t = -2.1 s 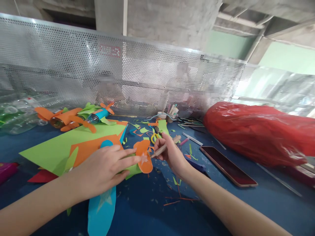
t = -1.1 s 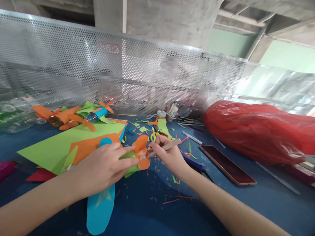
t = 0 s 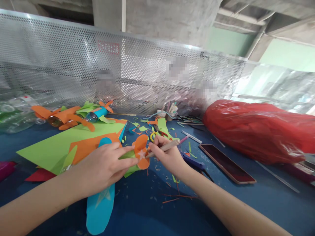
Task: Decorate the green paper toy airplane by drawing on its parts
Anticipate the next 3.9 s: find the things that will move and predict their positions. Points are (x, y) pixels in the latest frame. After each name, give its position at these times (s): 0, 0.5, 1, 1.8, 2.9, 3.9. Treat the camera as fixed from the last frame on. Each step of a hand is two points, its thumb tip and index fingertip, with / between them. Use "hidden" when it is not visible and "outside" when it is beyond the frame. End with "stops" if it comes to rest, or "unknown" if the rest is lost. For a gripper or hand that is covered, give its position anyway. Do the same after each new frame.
left hand: (127, 163)/(139, 161) (127, 164)/(139, 161) (127, 163)/(139, 162) (127, 163)/(140, 161) (127, 164)/(139, 162) (131, 163)/(126, 145)
right hand: (148, 144)/(158, 151) (147, 144)/(158, 151) (147, 145)/(159, 151) (148, 145)/(159, 151) (150, 145)/(160, 151) (146, 138)/(151, 147)

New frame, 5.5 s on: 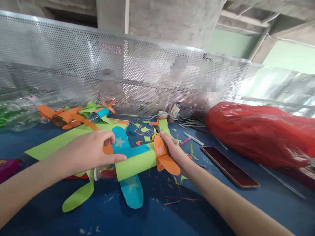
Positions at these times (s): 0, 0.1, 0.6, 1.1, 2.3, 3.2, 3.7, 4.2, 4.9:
green toy airplane with blue wings and orange tail: (132, 164) (132, 164) (138, 165) (144, 155) (141, 157) (140, 156) (142, 157) stops
silver marker pen: hidden (169, 139) (172, 136) (168, 151) (157, 158) (155, 161) (159, 156) (157, 156) (164, 152)
left hand: (123, 154)/(111, 149) (119, 156)/(107, 152) (117, 171)/(120, 154) (126, 165)/(127, 146) (128, 165)/(126, 155) (127, 165)/(124, 157) stops

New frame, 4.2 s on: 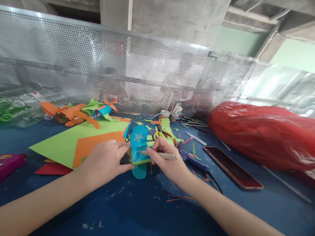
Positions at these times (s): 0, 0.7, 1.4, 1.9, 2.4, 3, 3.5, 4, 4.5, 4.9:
silver marker pen: (159, 155) (166, 151) (163, 152) (164, 154) (167, 149) (167, 149) (173, 142) (170, 144) (168, 147) (170, 146)
right hand: (144, 148)/(155, 153) (152, 143)/(164, 150) (150, 145)/(160, 152) (153, 149)/(162, 154) (156, 145)/(168, 149) (155, 140)/(166, 149) (162, 136)/(170, 142) (159, 138)/(166, 144) (157, 142)/(166, 148) (163, 142)/(169, 146)

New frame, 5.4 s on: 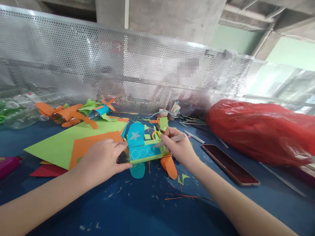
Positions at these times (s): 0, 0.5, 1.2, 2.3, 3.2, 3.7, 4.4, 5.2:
silver marker pen: (169, 142) (173, 138) (173, 138) (173, 139) (163, 152) (156, 156) stops
right hand: (161, 136)/(167, 142) (164, 132)/(170, 139) (164, 132)/(170, 139) (165, 134)/(173, 139) (149, 146)/(155, 147) (143, 150)/(151, 155) (141, 150)/(150, 155) (141, 151)/(149, 156)

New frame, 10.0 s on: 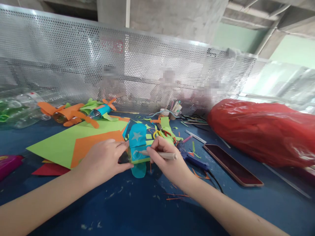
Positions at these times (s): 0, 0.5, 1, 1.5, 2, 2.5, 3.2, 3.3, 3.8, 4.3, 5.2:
right hand: (146, 148)/(155, 154) (147, 148)/(156, 154) (148, 147)/(156, 154) (144, 150)/(153, 156) (143, 151)/(152, 156) (142, 152)/(151, 157) (140, 153)/(149, 157) (140, 153)/(149, 157) (143, 150)/(151, 155) stops

